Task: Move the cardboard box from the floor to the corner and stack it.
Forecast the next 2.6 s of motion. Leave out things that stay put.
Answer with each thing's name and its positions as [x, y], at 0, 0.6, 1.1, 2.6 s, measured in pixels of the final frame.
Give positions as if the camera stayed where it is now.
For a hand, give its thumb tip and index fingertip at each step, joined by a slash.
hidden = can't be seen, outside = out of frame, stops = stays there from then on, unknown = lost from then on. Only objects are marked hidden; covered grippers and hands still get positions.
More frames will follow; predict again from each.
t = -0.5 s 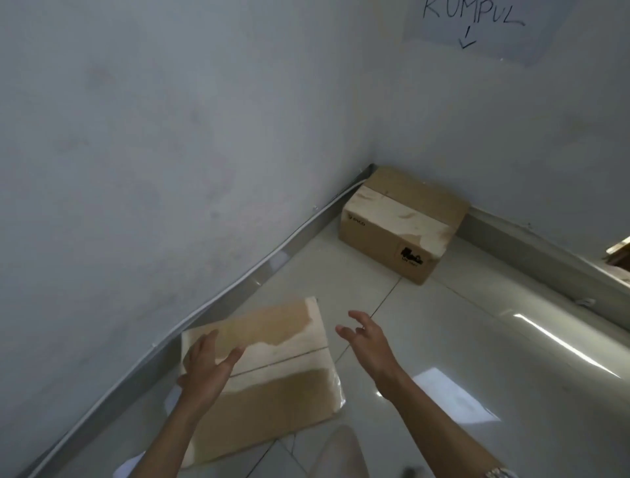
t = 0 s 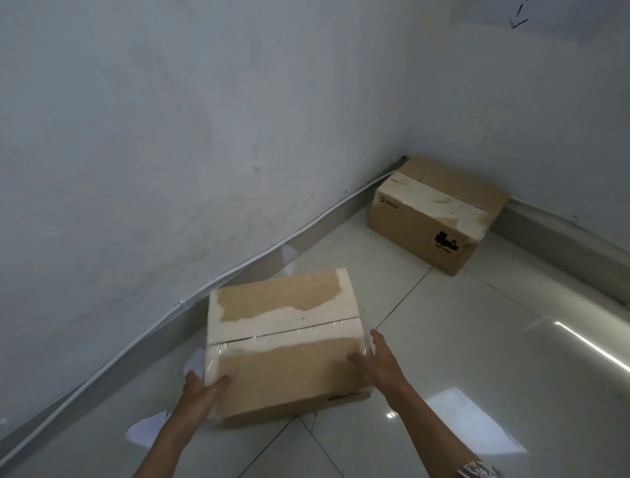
taped cardboard box: [287, 347] [304, 336] [372, 286] [459, 151]
left hand: [239, 370]/[203, 371] [245, 357]/[235, 342] [296, 275]/[301, 261] [410, 141]/[406, 130]
right hand: [348, 352]/[369, 327] [366, 359]/[372, 347] [450, 312]/[447, 302] [505, 176]/[508, 171]

